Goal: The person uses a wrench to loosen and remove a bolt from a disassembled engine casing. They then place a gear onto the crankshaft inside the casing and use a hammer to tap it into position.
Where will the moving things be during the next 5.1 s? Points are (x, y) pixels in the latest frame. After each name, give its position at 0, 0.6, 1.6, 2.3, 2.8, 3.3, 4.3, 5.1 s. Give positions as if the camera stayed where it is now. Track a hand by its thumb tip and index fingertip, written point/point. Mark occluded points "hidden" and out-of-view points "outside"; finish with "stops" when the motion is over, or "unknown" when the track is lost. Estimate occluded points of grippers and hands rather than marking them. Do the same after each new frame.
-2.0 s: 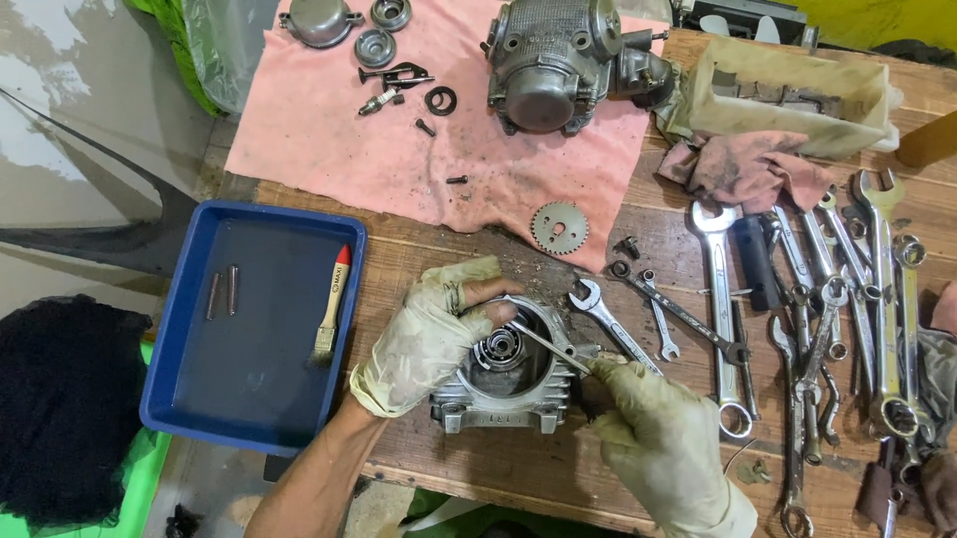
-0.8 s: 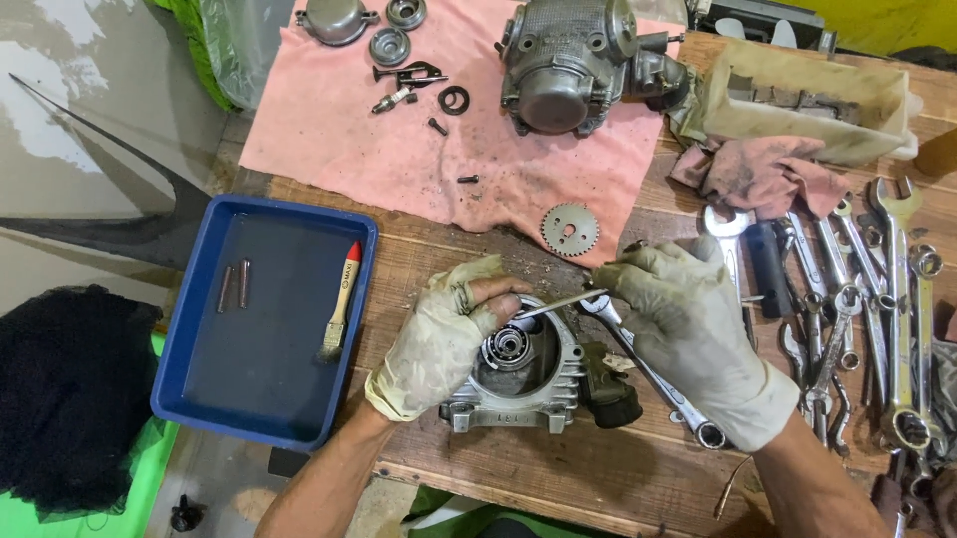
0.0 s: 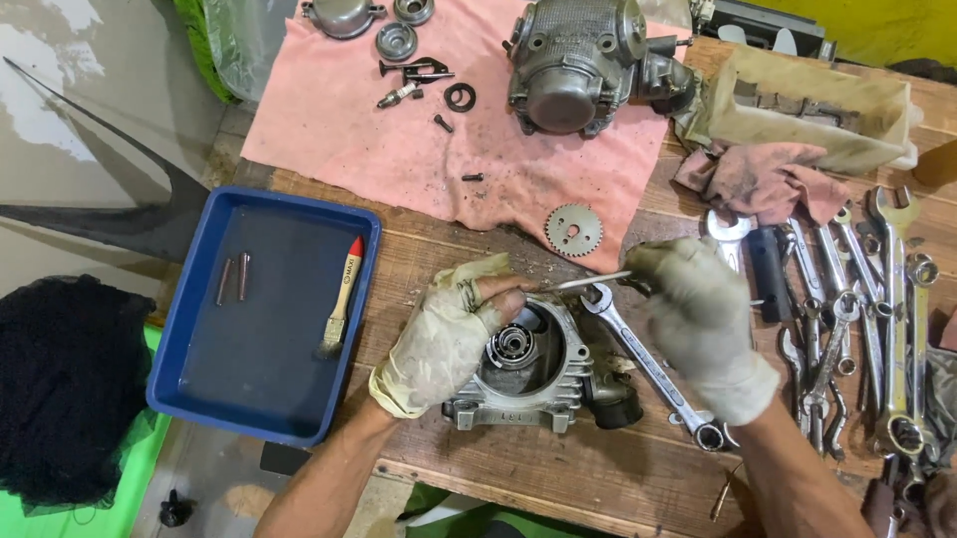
long metal hex key wrench: (610, 276) (650, 287) (573, 365) (561, 352) (547, 363) (575, 367) (573, 300) (582, 315)
left hand: (523, 298)/(531, 283) (509, 310)/(515, 242) (505, 307)/(519, 280) (519, 311)/(525, 284) (527, 321)/(539, 287) (525, 318)/(537, 286) (526, 301)/(541, 284) (532, 304)/(551, 292)
right hand: (639, 290)/(620, 273) (602, 345)/(596, 314) (584, 399)/(584, 366) (593, 384)/(584, 362) (594, 437)/(556, 371) (633, 454)/(609, 385) (619, 300)/(600, 289) (632, 343)/(606, 312)

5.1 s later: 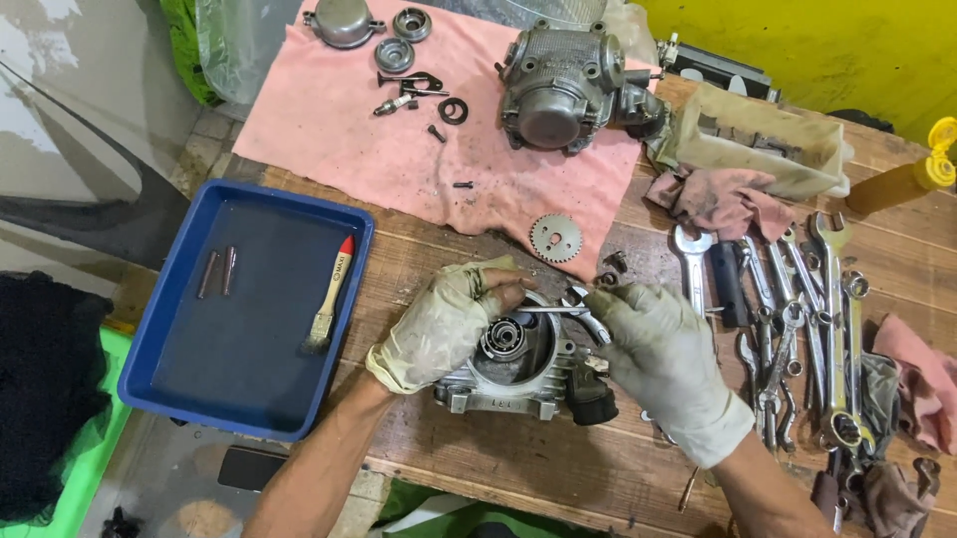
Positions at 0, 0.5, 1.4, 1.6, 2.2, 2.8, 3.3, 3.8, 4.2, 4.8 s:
long metal hex key wrench: (570, 311) (635, 307) (564, 277) (567, 280) (535, 306) (530, 291) (541, 304) (530, 301) (527, 295) (571, 316)
open finned engine casing with bearing: (504, 354) (504, 355) (505, 359) (502, 360) (501, 360) (501, 359) (500, 356) (495, 356) (496, 353) (483, 364)
left hand: (532, 291)/(547, 283) (521, 290)/(537, 284) (517, 300)/(537, 293) (526, 304)/(539, 291) (511, 313)/(531, 292) (522, 316)/(538, 295) (447, 268)/(523, 275) (514, 307)/(532, 289) (513, 310)/(524, 281) (501, 320)/(527, 292)
right hand: (615, 338)/(593, 308) (661, 320)/(656, 297) (540, 299)/(539, 287) (534, 309)/(534, 298) (547, 320)/(531, 291) (577, 308)/(533, 305) (576, 306)/(563, 312) (621, 301)/(595, 305) (573, 314)/(593, 352) (592, 314)/(681, 344)

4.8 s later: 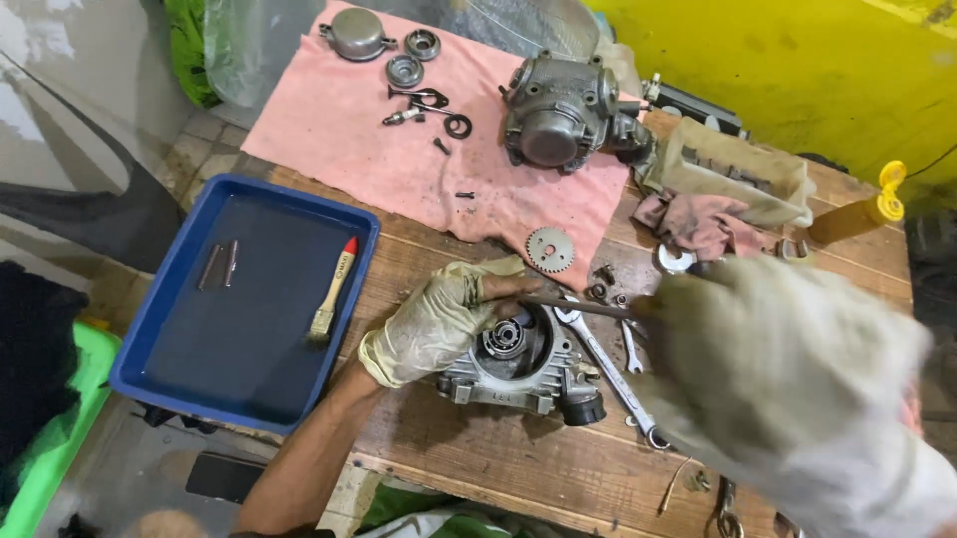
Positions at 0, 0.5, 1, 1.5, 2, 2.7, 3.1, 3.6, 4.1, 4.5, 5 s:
long metal hex key wrench: (595, 309) (700, 330) (656, 333) (635, 326) stops
open finned engine casing with bearing: (505, 353) (528, 321) (531, 341) (531, 343) (538, 337) stops
left hand: (524, 311)/(552, 285) (517, 346)/(494, 256) (526, 388)/(518, 308) (519, 386)/(517, 300) (529, 369)/(518, 319) (528, 364)/(519, 321) (517, 334)/(525, 284) (486, 350)/(514, 291) (495, 336)/(523, 301) (496, 334)/(524, 303) (504, 332)/(526, 299)
right hand: (618, 307)/(703, 339) (812, 397)/(801, 398) (718, 365)/(703, 366) (671, 370)/(675, 354) (662, 375)/(669, 353) stops

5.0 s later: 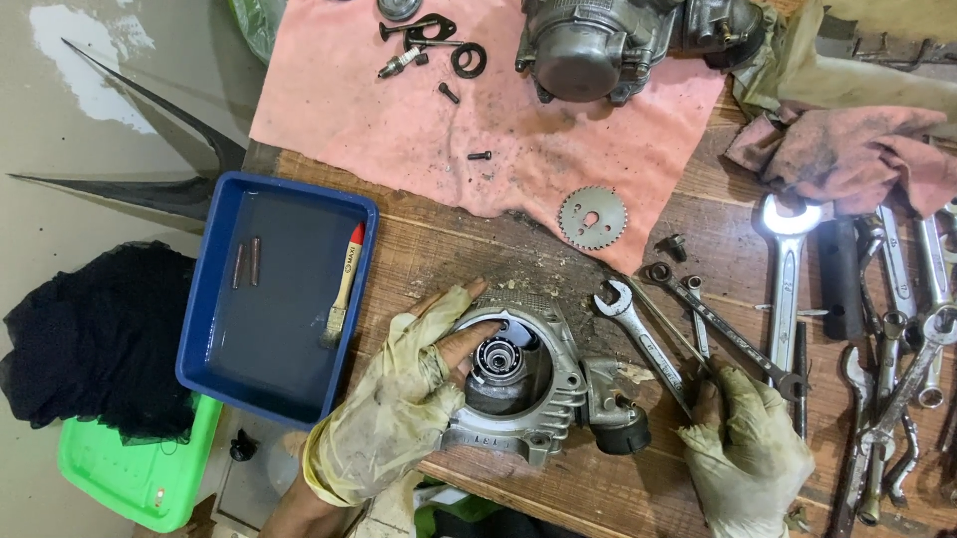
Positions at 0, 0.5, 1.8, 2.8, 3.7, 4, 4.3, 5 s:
left hand: (463, 370)/(499, 323) (450, 357)/(498, 325) (460, 359)/(501, 324) (458, 370)/(502, 325) (462, 369)/(505, 335) (459, 373)/(503, 343) (460, 372)/(503, 344) (459, 363)/(496, 350)

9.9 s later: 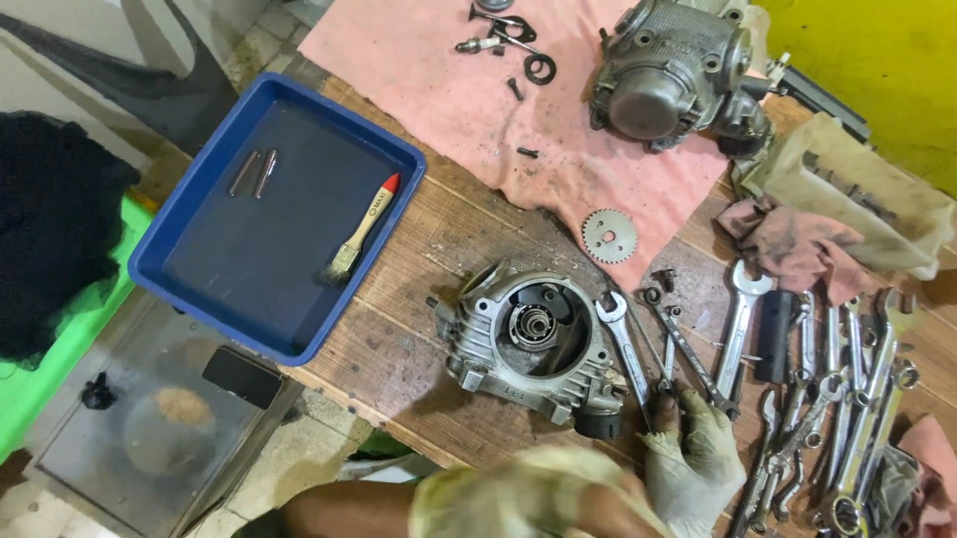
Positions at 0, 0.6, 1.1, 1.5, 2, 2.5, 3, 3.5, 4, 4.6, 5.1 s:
toothed metal timing gear: (609, 236) (609, 236) (605, 231) (611, 234) (651, 223) (594, 321) (556, 313) (549, 323) (544, 344) (609, 336) (570, 337)
left hand: outside/(638, 532) (507, 322)/(518, 268) (497, 316)/(526, 276) (497, 318)/(525, 279) (495, 319)/(526, 281) (535, 326)/(542, 294) (538, 309)/(532, 292) (533, 317)/(513, 305) (522, 331)/(516, 305) (527, 323)/(543, 304) (524, 318)/(542, 294)
right hand: (670, 401)/(684, 386) (660, 335)/(687, 284) (609, 265)/(609, 204) (602, 254)/(611, 204) (678, 236)/(667, 218) (647, 347)/(654, 311) (625, 357)/(661, 281) (550, 375)/(593, 303) (531, 394)/(584, 327) (605, 368)/(665, 313) (563, 372)/(613, 327)

